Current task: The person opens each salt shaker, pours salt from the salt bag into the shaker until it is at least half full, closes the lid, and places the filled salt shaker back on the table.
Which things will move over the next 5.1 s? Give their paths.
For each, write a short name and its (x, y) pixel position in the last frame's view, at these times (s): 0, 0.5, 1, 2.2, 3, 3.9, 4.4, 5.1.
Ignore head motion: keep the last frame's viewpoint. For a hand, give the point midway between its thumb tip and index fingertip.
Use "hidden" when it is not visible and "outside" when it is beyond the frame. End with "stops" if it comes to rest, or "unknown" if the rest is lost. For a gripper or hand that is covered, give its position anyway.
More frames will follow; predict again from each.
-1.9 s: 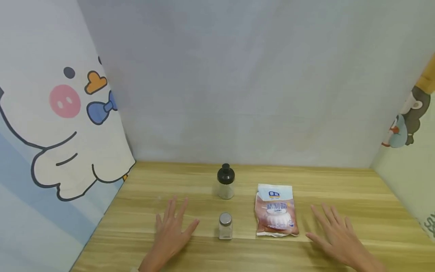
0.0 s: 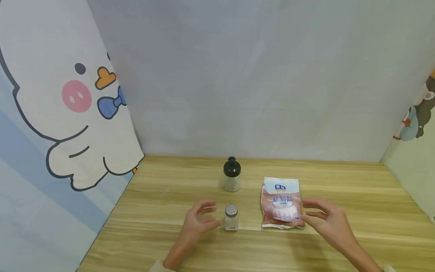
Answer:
left hand: (215, 207) (221, 208) (224, 209) stops
right hand: (293, 205) (281, 203) (265, 203) (236, 209) (227, 206) stops

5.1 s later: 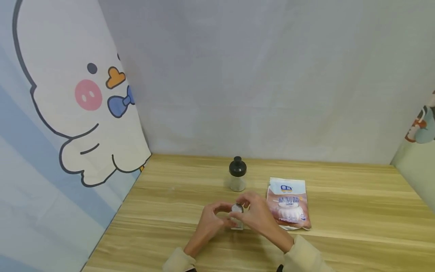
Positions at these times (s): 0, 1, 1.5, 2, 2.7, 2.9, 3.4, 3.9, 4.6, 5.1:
silver metal shaker lid: (237, 209) (238, 208) (237, 209) (237, 208) (238, 208) (237, 207) (238, 208) (238, 209) (243, 209) (255, 215)
right hand: (230, 205) (229, 206) (229, 208) (229, 207) (228, 204) (228, 205) (230, 207) (230, 206) (236, 208) (247, 213)

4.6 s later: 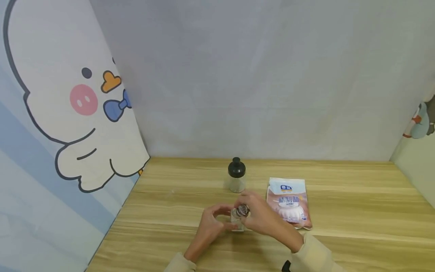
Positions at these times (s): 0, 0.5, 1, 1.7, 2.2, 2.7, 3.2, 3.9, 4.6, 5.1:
silver metal shaker lid: (243, 210) (255, 216) (274, 226) (305, 245) (324, 263) hidden hidden hidden outside hidden
left hand: (232, 212) (232, 212) (232, 213) (232, 212) (232, 212) (232, 212) (229, 211) (220, 185) (225, 172) (227, 172)
right hand: (236, 209) (246, 214) (264, 224) (291, 241) (309, 257) unknown

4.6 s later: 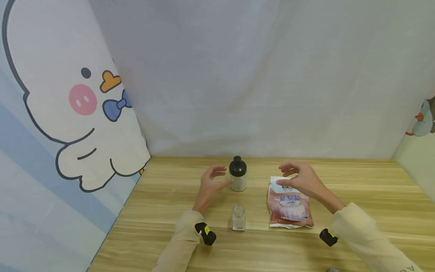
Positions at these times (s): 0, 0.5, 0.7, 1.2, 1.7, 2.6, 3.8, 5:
right hand: (272, 173) (251, 164) (244, 163) (232, 166) (231, 165) (230, 164) (229, 166) (226, 165)

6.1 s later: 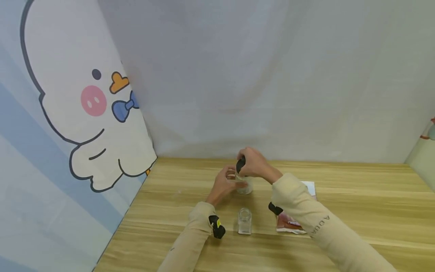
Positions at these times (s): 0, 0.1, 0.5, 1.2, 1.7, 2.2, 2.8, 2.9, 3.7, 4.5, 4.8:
black plastic shaker lid: (243, 165) (244, 165) (257, 164) (293, 192) (314, 217) (331, 237) (341, 252) (342, 253) (348, 266) stops
left hand: (238, 174) (238, 174) (239, 172) (239, 174) (238, 175) (236, 175) (235, 175) (235, 175) (250, 167) (272, 161) (275, 167)
right hand: (236, 164) (237, 164) (250, 166) (282, 192) (299, 216) (315, 235) (324, 247) (325, 249) (327, 227) (306, 206) (305, 214)

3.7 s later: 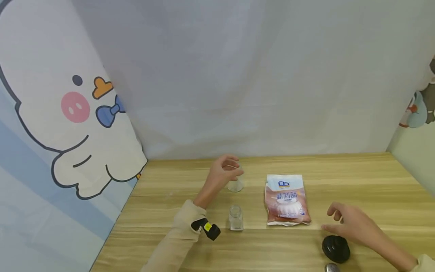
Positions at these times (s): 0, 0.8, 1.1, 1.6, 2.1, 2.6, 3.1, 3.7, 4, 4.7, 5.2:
printed salt bag: (287, 200) (287, 200) (287, 200) (287, 200) (286, 201) (287, 202) (290, 205) (293, 205) (289, 202) (284, 188) (279, 181)
left hand: (238, 163) (260, 156) (263, 162) (269, 167) (271, 172) (277, 172) (278, 178) (282, 181) (275, 178) (261, 167) (250, 164)
right hand: (314, 215) (294, 196) (294, 204) (294, 204) (294, 203) (295, 206) (296, 209) (295, 212) (291, 207) (294, 199) (302, 190)

